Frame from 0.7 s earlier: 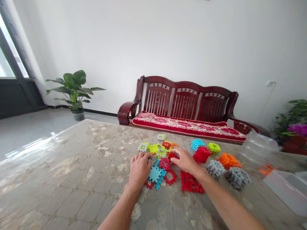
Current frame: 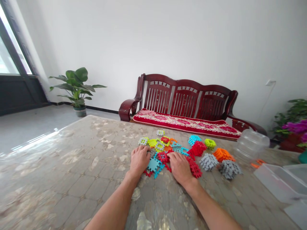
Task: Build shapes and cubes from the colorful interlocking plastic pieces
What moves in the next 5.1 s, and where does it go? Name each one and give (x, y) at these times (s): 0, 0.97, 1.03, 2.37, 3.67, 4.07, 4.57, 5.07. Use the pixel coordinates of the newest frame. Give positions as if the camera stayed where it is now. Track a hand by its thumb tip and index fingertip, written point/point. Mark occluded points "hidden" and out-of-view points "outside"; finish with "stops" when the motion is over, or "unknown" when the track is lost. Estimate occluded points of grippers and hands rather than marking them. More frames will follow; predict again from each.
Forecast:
red square piece with small holes: hidden hidden hidden (169, 156) (205, 144) (203, 145) stops
left hand: (148, 153)/(151, 151) (163, 165)/(165, 156) (163, 164)/(165, 156) (164, 160)/(165, 151) (156, 156)/(158, 152) (157, 156)/(159, 154) stops
right hand: (171, 159)/(167, 156) (171, 160)/(167, 155) (171, 160)/(168, 155) (170, 159)/(168, 152) (207, 145)/(210, 141) (206, 147)/(207, 142) (197, 144)/(194, 140) (173, 161)/(172, 153)

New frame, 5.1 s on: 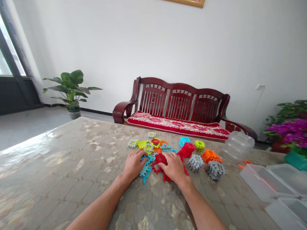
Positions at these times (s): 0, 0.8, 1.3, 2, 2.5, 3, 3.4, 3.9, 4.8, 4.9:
red square piece with small holes: (160, 158) (157, 156) (154, 159) (154, 160) (154, 160) (154, 160) stops
left hand: (144, 159)/(148, 156) (149, 157)/(150, 152) (150, 157)/(152, 155) (151, 158)/(150, 162) (151, 157)/(148, 163) (151, 156)/(147, 163) stops
right hand: (160, 163)/(160, 155) (162, 158)/(160, 161) (160, 159)/(157, 163) (157, 166)/(153, 153) (156, 165)/(154, 153) (157, 164)/(154, 153) (157, 165)/(154, 155) (153, 169)/(154, 154) stops

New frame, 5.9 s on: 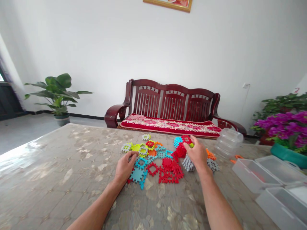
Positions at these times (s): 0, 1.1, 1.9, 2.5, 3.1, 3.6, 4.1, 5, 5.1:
red square piece with small holes: (187, 140) hidden (184, 146) stops
pile of colorful interlocking pieces: (154, 162) (154, 162) (154, 162) (154, 162) (154, 162) (147, 152) (151, 155) (149, 158) (149, 158)
left hand: (136, 154)/(138, 154) (135, 155)/(138, 155) (136, 153)/(139, 151) (138, 148)/(140, 143) (132, 153)/(135, 146) (142, 141)/(143, 140) (152, 135)/(148, 133) (157, 140)/(156, 142) (158, 140)/(156, 144)
right hand: (185, 143)/(190, 136) (175, 147)/(173, 143) (156, 164)/(156, 161) (157, 164)/(156, 161) (157, 163)/(155, 161) (157, 163)/(155, 160) (156, 163)/(154, 161) (155, 160)/(151, 160) (159, 161)/(152, 161)

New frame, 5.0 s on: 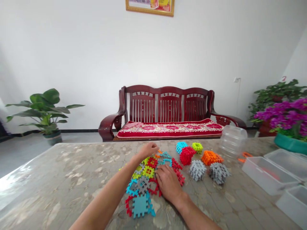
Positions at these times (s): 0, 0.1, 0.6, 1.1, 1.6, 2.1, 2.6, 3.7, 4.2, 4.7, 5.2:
solid light blue square piece: (141, 205) (141, 205) (141, 205) (141, 205) (135, 217) (143, 203) (149, 193) stops
pile of colorful interlocking pieces: (151, 174) (151, 175) (149, 178) (152, 183) (153, 181) (154, 173) stops
left hand: (158, 148)/(157, 151) (159, 148)/(158, 153) (131, 166)/(128, 159) (140, 169)/(139, 155) outside/(146, 184) (158, 187)/(160, 166) (140, 166)/(135, 158) (132, 178)/(133, 169) (133, 179)/(134, 169) (128, 177)/(132, 167) (118, 175)/(122, 166)
right hand: (159, 173)/(154, 174) (163, 173)/(155, 174) (168, 169)/(166, 162) (171, 160)/(165, 155) (170, 162)/(166, 160) (172, 162)/(166, 162) (173, 161)/(166, 162) (178, 159)/(172, 162) (179, 158)/(173, 163) (179, 158)/(172, 163) (177, 161)/(172, 164)

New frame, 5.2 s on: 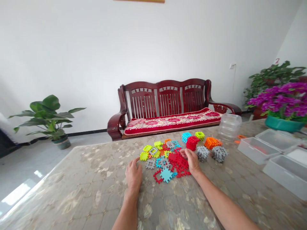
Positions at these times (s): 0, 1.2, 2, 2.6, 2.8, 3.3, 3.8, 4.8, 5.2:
lime square piece with small holes: (167, 154) (167, 154) (167, 154) (168, 151) (172, 152) (171, 154) (194, 130) (200, 132) (200, 132)
left hand: (138, 165)/(139, 158) (142, 165)/(146, 158) (142, 165)/(146, 157) (143, 164)/(146, 157) (143, 164)/(146, 157) (143, 164)/(146, 158) (143, 164)/(146, 158) (142, 164)/(146, 158) (143, 165)/(148, 159)
right hand: (185, 148)/(180, 152) (165, 149)/(163, 144) (164, 148)/(162, 143) (168, 147)/(166, 148) (173, 149)/(171, 149) (173, 159)/(171, 152) (193, 133)/(195, 129) (198, 127)/(199, 127) (171, 144)/(168, 142)

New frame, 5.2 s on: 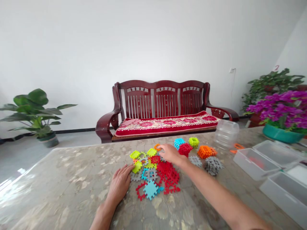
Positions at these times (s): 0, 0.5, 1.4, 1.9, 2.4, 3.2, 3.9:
solid lime square piece: (152, 152) (149, 152) (165, 158) (165, 163) (164, 163) (194, 137) (194, 140)
right hand: (161, 152)/(158, 149) (152, 156)/(148, 151) (167, 156)/(163, 153) (173, 164)/(167, 158) (163, 168)/(163, 157) (193, 140)/(196, 134) (166, 167)/(164, 157)

